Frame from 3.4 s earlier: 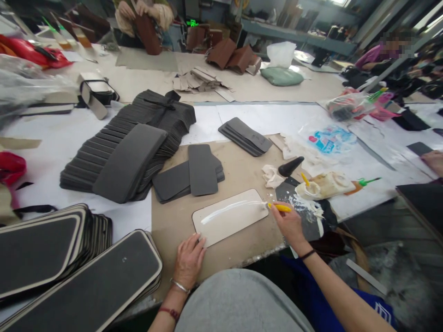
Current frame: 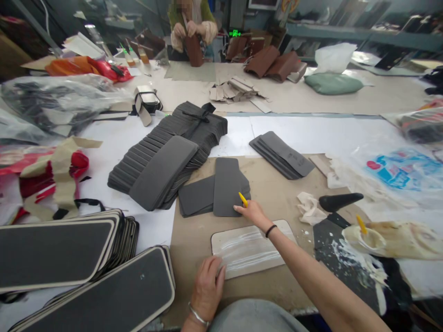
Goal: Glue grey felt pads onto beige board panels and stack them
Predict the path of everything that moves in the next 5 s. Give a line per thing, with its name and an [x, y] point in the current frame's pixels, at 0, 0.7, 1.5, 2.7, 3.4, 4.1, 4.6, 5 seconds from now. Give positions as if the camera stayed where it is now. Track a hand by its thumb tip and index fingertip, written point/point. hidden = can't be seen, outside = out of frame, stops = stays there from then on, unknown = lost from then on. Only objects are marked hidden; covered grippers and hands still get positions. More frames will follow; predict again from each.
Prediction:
yellow-handled glue brush: [244, 201] [259, 216] [329, 255] [313, 235] [270, 247] [304, 277] [303, 239] [300, 233]
grey felt pad: [227, 186] [206, 211] [255, 327] outside outside [263, 307] [260, 268] [256, 249]
left hand: [221, 268]/[223, 261] [203, 239]/[199, 230] [221, 293]/[223, 279] [223, 310]/[222, 276] [223, 313]/[215, 315] [218, 290]/[216, 286] [224, 267]/[215, 268] [223, 247]/[218, 253]
right hand: [237, 205]/[243, 210] [249, 207]/[247, 218] [325, 247]/[319, 252] [307, 232]/[304, 231] [268, 241]/[260, 245] [299, 286]/[283, 284] [292, 241]/[298, 248] [292, 238]/[296, 242]

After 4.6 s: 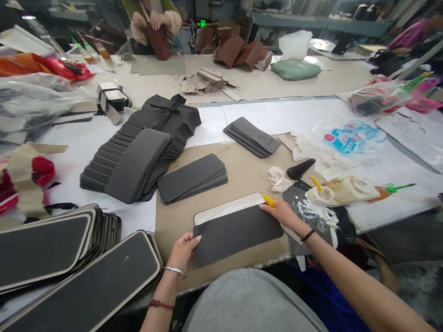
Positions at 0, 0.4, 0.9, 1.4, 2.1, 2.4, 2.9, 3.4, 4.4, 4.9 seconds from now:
beige board panel: [230, 208] [230, 208] [234, 216] [234, 218] [235, 219] [234, 220] [236, 220] [235, 219] [235, 221] [232, 225]
grey felt pad: [237, 232] [233, 219] [234, 220] [234, 221] [235, 219] [233, 221] [234, 221] [234, 219] [234, 220] [233, 223]
left hand: [203, 236]/[198, 240] [203, 221]/[200, 229] [201, 222]/[201, 230] [200, 224]/[200, 231] [199, 225]/[199, 232] [200, 225]/[199, 232] [200, 224]/[199, 232] [199, 225]/[193, 224] [198, 226]/[197, 229] [196, 231]/[196, 232]

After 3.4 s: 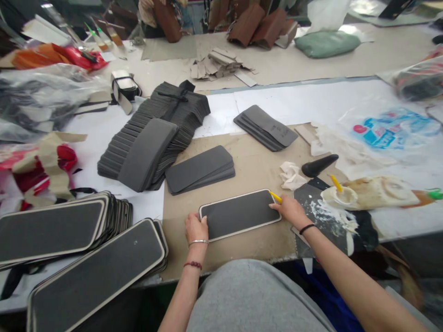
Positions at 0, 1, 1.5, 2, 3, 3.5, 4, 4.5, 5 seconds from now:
beige board panel: [239, 215] [238, 219] [234, 223] [108, 281] [31, 309] [38, 307] [37, 305] [34, 306] [49, 300]
yellow-handled glue brush: [278, 199] [275, 200] [274, 201] [228, 209] [161, 232] [165, 233] [165, 232] [164, 231] [167, 228]
grey felt pad: [239, 214] [239, 215] [238, 218] [161, 242] [99, 273] [106, 273] [107, 271] [101, 274] [101, 276]
left hand: [203, 217]/[198, 215] [203, 218]/[202, 221] [200, 222]/[200, 224] [77, 280]/[75, 284] [106, 268]/[90, 251] [112, 266]/[94, 251] [113, 267]/[93, 252] [113, 269]/[94, 254] [113, 267]/[95, 255]
right hand: [271, 204]/[280, 203] [271, 205]/[276, 203] [268, 207]/[273, 209] [209, 210]/[224, 213] [146, 238]/[159, 236] [150, 236]/[160, 235] stops

